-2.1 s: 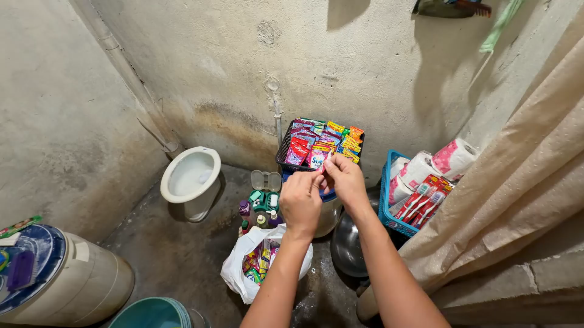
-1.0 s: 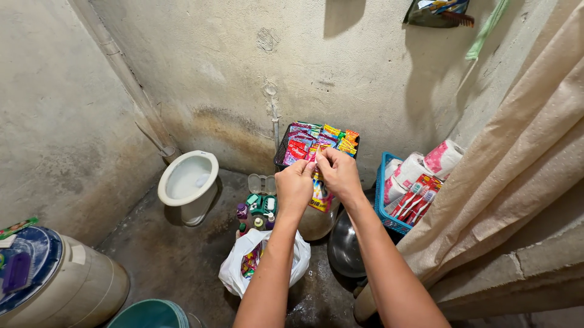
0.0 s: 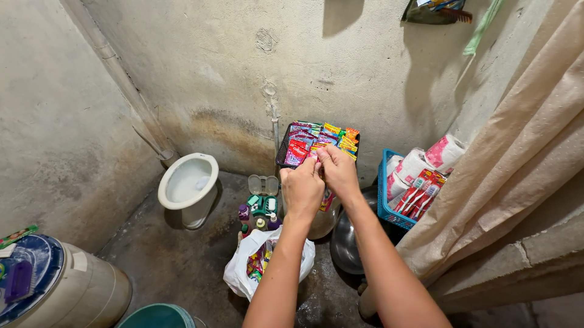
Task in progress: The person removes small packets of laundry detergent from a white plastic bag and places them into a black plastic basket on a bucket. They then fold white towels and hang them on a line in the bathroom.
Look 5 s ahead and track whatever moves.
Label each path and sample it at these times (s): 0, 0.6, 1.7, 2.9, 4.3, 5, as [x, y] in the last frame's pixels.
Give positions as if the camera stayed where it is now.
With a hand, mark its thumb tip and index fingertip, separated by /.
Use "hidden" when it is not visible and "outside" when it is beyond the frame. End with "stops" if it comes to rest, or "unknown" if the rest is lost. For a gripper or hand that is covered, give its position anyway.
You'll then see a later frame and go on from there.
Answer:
pink and yellow Surf detergent sachet: [327, 197] [292, 165] [319, 188] [327, 189] [328, 183] [338, 189]
yellow FREE promo sticker: hidden [290, 142] [315, 146] [318, 143] [323, 152] [332, 157]
left hand: [319, 164]/[317, 169] [269, 150]/[271, 153] [310, 154]/[307, 161] [314, 154]/[312, 159] [321, 155]/[314, 159] [333, 159]/[329, 168]
right hand: [320, 150]/[323, 161] [384, 121]/[376, 140] [313, 150]/[315, 153] [315, 147]/[316, 155] [329, 145]/[330, 159] [334, 145]/[333, 148]

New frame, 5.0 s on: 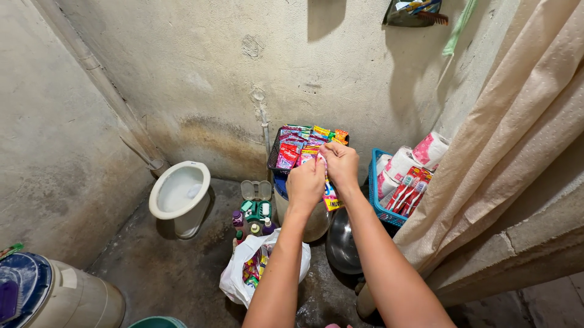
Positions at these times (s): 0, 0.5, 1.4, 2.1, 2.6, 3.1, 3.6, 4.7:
pink and yellow Surf detergent sachet: [328, 190] [332, 184] [316, 175] [324, 175] [338, 186] [310, 170] [315, 171] [307, 186]
yellow FREE promo sticker: [321, 159] [326, 157] [333, 132] [336, 137] [335, 144] [353, 157] [349, 135] [327, 161]
left hand: [321, 160]/[318, 169] [324, 167]/[320, 177] [301, 157]/[305, 157] [316, 156]/[312, 160] [328, 168]/[326, 173] [305, 159]/[309, 160] [309, 165]/[310, 157] [299, 172]/[295, 171]
right hand: [322, 147]/[322, 149] [328, 140]/[325, 145] [359, 127]/[328, 141] [325, 143]/[317, 143] [326, 142]/[325, 145] [356, 152]/[352, 137] [338, 144]/[336, 144] [320, 172]/[323, 169]

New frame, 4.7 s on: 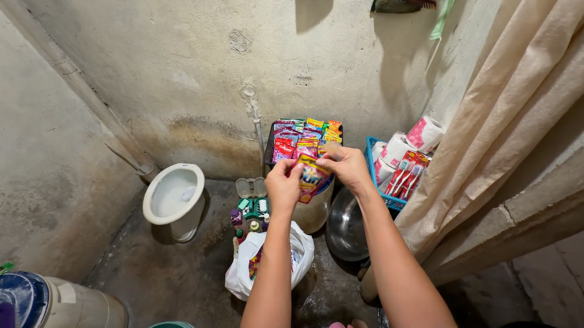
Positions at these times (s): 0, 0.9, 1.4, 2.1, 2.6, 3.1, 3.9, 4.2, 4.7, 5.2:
pink and yellow Surf detergent sachet: [310, 177] [309, 182] [304, 167] [288, 147] stops
yellow FREE promo sticker: [327, 151] [332, 172] [321, 160] [301, 146] [305, 143] [307, 180] [315, 179] stops
white plastic bag: [261, 261] [261, 261] [261, 261] [261, 261] [261, 261] [261, 261] [261, 261] [261, 261] [261, 261] [267, 250]
left hand: [300, 163]/[296, 163] [304, 190]/[301, 185] [296, 175]/[294, 172] [299, 167]/[289, 160] [298, 167]/[292, 164] [303, 181]/[303, 183] [278, 209]/[275, 208] [261, 229]/[260, 227] [263, 255]/[261, 251] [245, 256]/[241, 255]
right hand: [320, 162]/[323, 160] [319, 180]/[321, 181] [312, 168]/[312, 169] [296, 149]/[296, 149] [302, 144]/[302, 146] [311, 181]/[311, 169] [315, 192]/[313, 184] [310, 219]/[312, 220] [295, 245]/[291, 239] [288, 221]/[284, 222]

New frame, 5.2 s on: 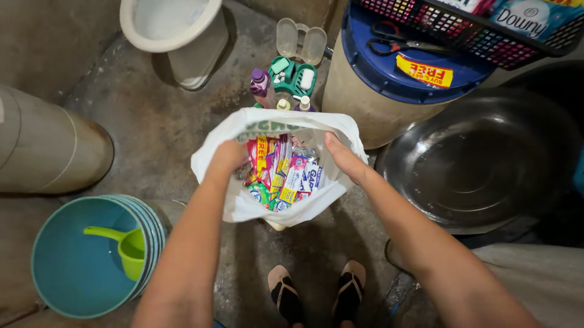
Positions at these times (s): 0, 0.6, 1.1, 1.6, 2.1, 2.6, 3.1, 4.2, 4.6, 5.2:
white plastic bag: [279, 166] [276, 180] [266, 207] stops
pink and white Surf detergent sachet: hidden hidden hidden hidden [285, 181] [289, 177] [270, 158] [385, 133] [475, 136] [463, 161]
red Surf detergent sachet with yellow label: [259, 155] [259, 155] [262, 152] [293, 174] [326, 176] [333, 173] [304, 178] [314, 197] stops
left hand: [245, 159]/[241, 155] [243, 186]/[243, 184] [268, 161]/[264, 157] [281, 174]/[282, 172] [283, 178]/[286, 171] [286, 171]/[287, 166] [271, 155]/[270, 155] [365, 106]/[362, 96] [434, 64]/[409, 13] [407, 26]/[395, 58]
right hand: [329, 138]/[322, 134] [307, 170]/[300, 172] [296, 192]/[291, 189] [308, 176]/[314, 155] [337, 170]/[339, 170] [347, 165]/[351, 164] [316, 174]/[324, 163] [412, 106]/[401, 93] [503, 82]/[417, 72] [539, 111]/[446, 91]

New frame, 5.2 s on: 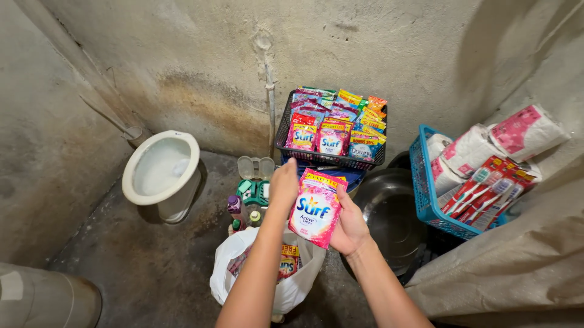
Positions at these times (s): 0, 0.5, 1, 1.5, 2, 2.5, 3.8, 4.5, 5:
pink and white Surf detergent sachet: [317, 209] [323, 211] [305, 197] [330, 145] [334, 134] [338, 138] [332, 150] stops
left hand: [293, 158]/[298, 167] [317, 210]/[318, 201] [294, 192]/[291, 194] [318, 151]/[312, 149] [323, 139]/[318, 138] [325, 145]/[318, 141] [277, 230]/[277, 232] [282, 268]/[279, 271] [282, 250]/[286, 251]
right hand: [339, 184]/[310, 183] [337, 188]/[316, 191] [322, 192]/[313, 192] [335, 153]/[334, 148] [342, 151]/[343, 141] [343, 151]/[342, 142] [307, 238]/[302, 231] [314, 249]/[310, 245] [319, 249]/[320, 243]

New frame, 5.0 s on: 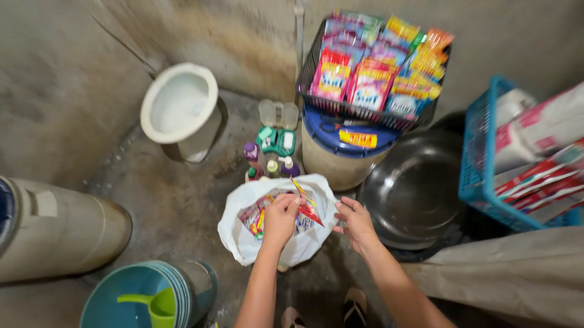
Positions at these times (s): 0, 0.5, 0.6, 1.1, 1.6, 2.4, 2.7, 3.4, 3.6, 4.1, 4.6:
red Surf detergent sachet with yellow label: [308, 206] [334, 164] [334, 154] [345, 128] [390, 107] [489, 114] [449, 198] [457, 236] [445, 224] [443, 215] [431, 218]
left hand: [297, 202]/[301, 203] [268, 178]/[280, 155] [271, 168]/[281, 135] [300, 120]/[320, 93] [360, 122]/[368, 67] [551, 194]/[518, 61] [551, 112]/[535, 60] [482, 110]/[454, 127] [435, 109]/[428, 119] [463, 101]/[448, 133] [425, 93]/[419, 146]
right hand: [338, 204]/[339, 198] [370, 163]/[373, 141] [376, 156]/[380, 132] [439, 104]/[423, 94] [512, 55]/[475, 83] outside/[556, 56] [513, 48]/[481, 99] [477, 92]/[464, 135] [468, 105]/[453, 138] [472, 102]/[465, 140] [462, 120]/[458, 157]

